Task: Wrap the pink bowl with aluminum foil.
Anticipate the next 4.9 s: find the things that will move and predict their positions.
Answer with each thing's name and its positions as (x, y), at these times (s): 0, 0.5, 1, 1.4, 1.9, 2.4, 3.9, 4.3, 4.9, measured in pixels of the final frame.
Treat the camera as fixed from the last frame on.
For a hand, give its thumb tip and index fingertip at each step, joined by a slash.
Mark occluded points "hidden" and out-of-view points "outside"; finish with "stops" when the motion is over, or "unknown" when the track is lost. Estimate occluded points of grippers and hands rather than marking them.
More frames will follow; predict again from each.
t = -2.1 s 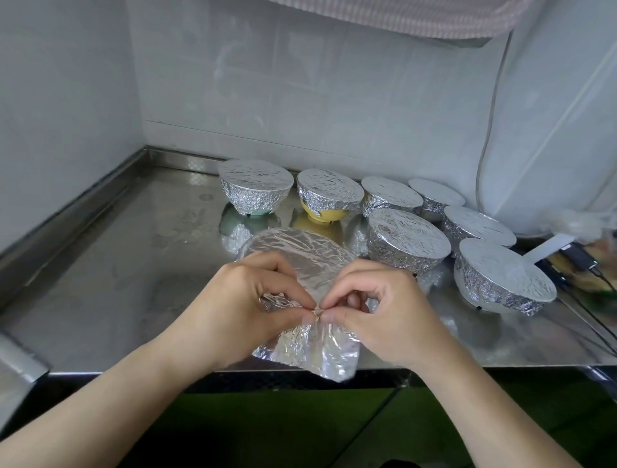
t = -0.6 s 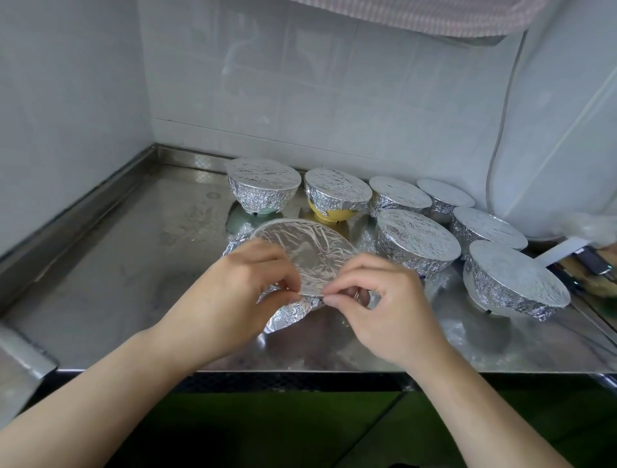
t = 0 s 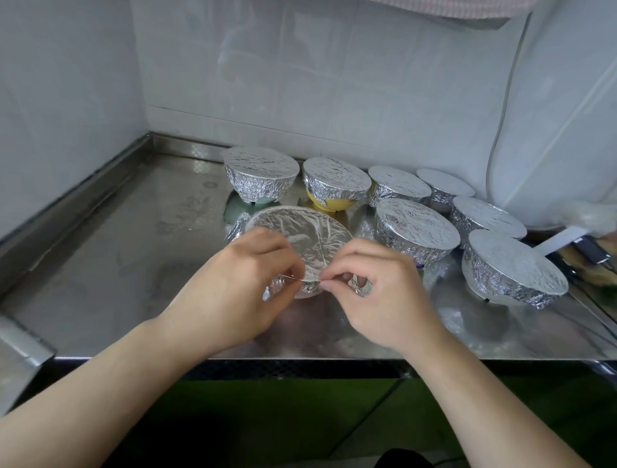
pink bowl covered with aluminum foil: (303, 254) (301, 253) (297, 253) (296, 252) (295, 252) (294, 251) (293, 247) stops
left hand: (297, 284)/(296, 281) (307, 280)/(295, 281) (296, 286)/(291, 281) (287, 278)/(284, 279) (290, 281)/(284, 281) (292, 282)/(286, 281) (284, 281)/(277, 268) (295, 285)/(282, 268) (302, 278)/(284, 267)
right hand: (325, 281)/(326, 280) (315, 280)/(315, 283) (309, 282)/(312, 284) (313, 284)/(314, 281) (308, 284)/(314, 281) (317, 279)/(318, 279) (321, 275)/(325, 269) (321, 276)/(327, 271) (315, 271)/(324, 266)

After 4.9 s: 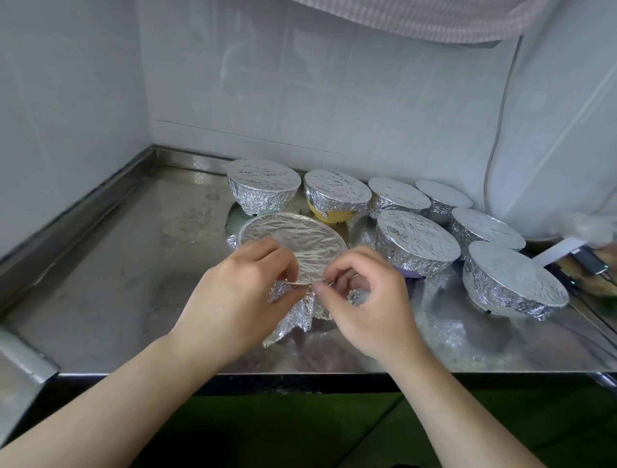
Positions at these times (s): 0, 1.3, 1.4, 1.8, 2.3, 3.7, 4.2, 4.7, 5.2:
pink bowl covered with aluminum foil: (297, 260) (294, 262) (295, 262) (291, 264) (292, 264) (294, 269) (301, 273) (306, 276) (306, 277)
left hand: (307, 292)/(289, 281) (275, 219)/(270, 196) (290, 220)/(296, 210) (271, 220)/(267, 241) (260, 225)/(269, 215) (353, 259)/(311, 211) (356, 281)/(308, 217) stops
right hand: (319, 284)/(329, 280) (328, 226)/(335, 207) (325, 230)/(333, 209) (328, 231)/(345, 216) (345, 247)/(337, 234) (356, 240)/(345, 233) (339, 307)/(342, 261) (330, 302)/(339, 279) (318, 311)/(336, 288)

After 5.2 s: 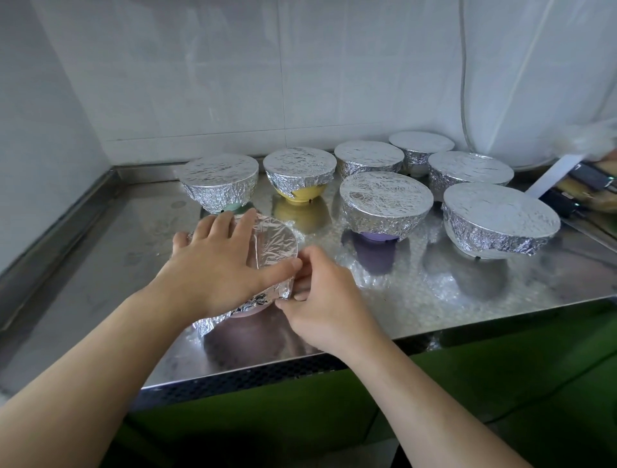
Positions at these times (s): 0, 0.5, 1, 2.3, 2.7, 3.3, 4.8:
left hand: (298, 261)/(254, 208) (299, 263)/(254, 208) (298, 263)/(254, 209) (298, 262)/(258, 216) (297, 264)/(256, 212) (296, 264)/(256, 212) (294, 289)/(239, 209)
right hand: (277, 298)/(289, 271) (304, 284)/(304, 271) (314, 278)/(315, 256) (299, 273)/(304, 279) (293, 289)/(294, 289) (284, 234)/(272, 232) (301, 251)/(295, 225)

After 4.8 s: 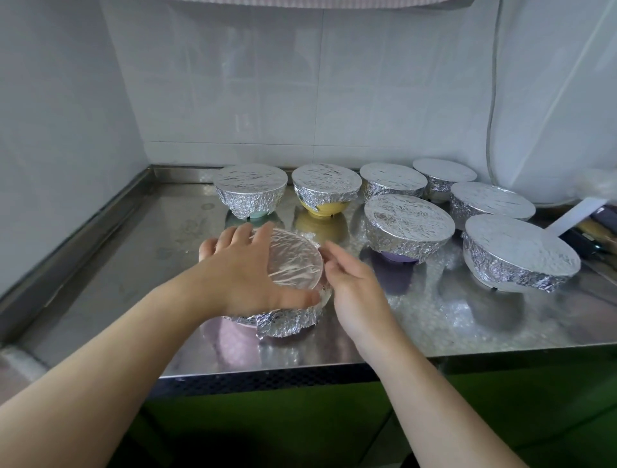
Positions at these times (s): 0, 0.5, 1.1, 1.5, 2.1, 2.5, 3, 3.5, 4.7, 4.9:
pink bowl covered with aluminum foil: (274, 274) (275, 274) (273, 273) (272, 274) (272, 273) (272, 274) (274, 274) (257, 275) (245, 276) (241, 275)
left hand: (323, 299)/(273, 218) (318, 299)/(276, 220) (317, 299)/(275, 222) (319, 300)/(275, 222) (315, 300)/(276, 223) (315, 301)/(275, 221) (313, 299)/(275, 218) (240, 223)/(244, 231) (193, 251)/(202, 230) (194, 250)/(195, 238)
right hand: (327, 264)/(323, 238) (328, 308)/(328, 276) (312, 298)/(312, 307) (332, 296)/(318, 308) (305, 295)/(310, 274) (324, 251)/(333, 235) (303, 253)/(309, 228) (307, 231)/(289, 226) (294, 244)/(297, 232) (278, 237)/(275, 229)

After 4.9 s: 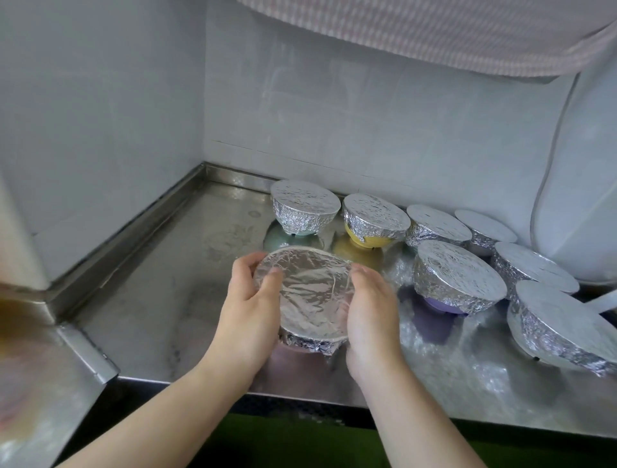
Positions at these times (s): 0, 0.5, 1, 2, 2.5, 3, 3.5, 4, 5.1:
left hand: (271, 264)/(271, 251) (264, 255)/(275, 239) (272, 255)/(272, 239) (303, 359)/(281, 270) (271, 367)/(276, 273) (265, 264)/(281, 262) (239, 238)/(260, 239) (252, 259)/(266, 248) (260, 269)/(280, 266)
right hand: (353, 267)/(344, 257) (360, 271)/(360, 259) (357, 276)/(353, 257) (356, 264)/(344, 255) (360, 261)/(347, 254) (363, 273)/(341, 269) (354, 277)/(337, 270) (362, 270)/(338, 265) (357, 286)/(333, 273)

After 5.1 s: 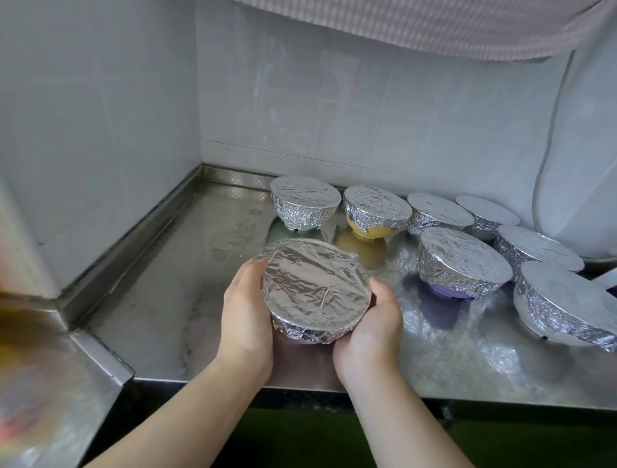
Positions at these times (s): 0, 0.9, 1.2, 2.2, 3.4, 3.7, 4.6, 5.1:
left hand: (266, 265)/(286, 262) (308, 342)/(288, 257) (321, 338)/(292, 254) (287, 329)/(290, 267) (306, 330)/(298, 263) (314, 335)/(297, 261) (300, 330)/(299, 263) (327, 335)/(291, 237)
right hand: (363, 277)/(339, 265) (329, 287)/(360, 246) (308, 346)/(366, 241) (300, 343)/(356, 237) (309, 340)/(365, 246) (308, 337)/(364, 247) (332, 333)/(372, 254) (327, 328)/(374, 250)

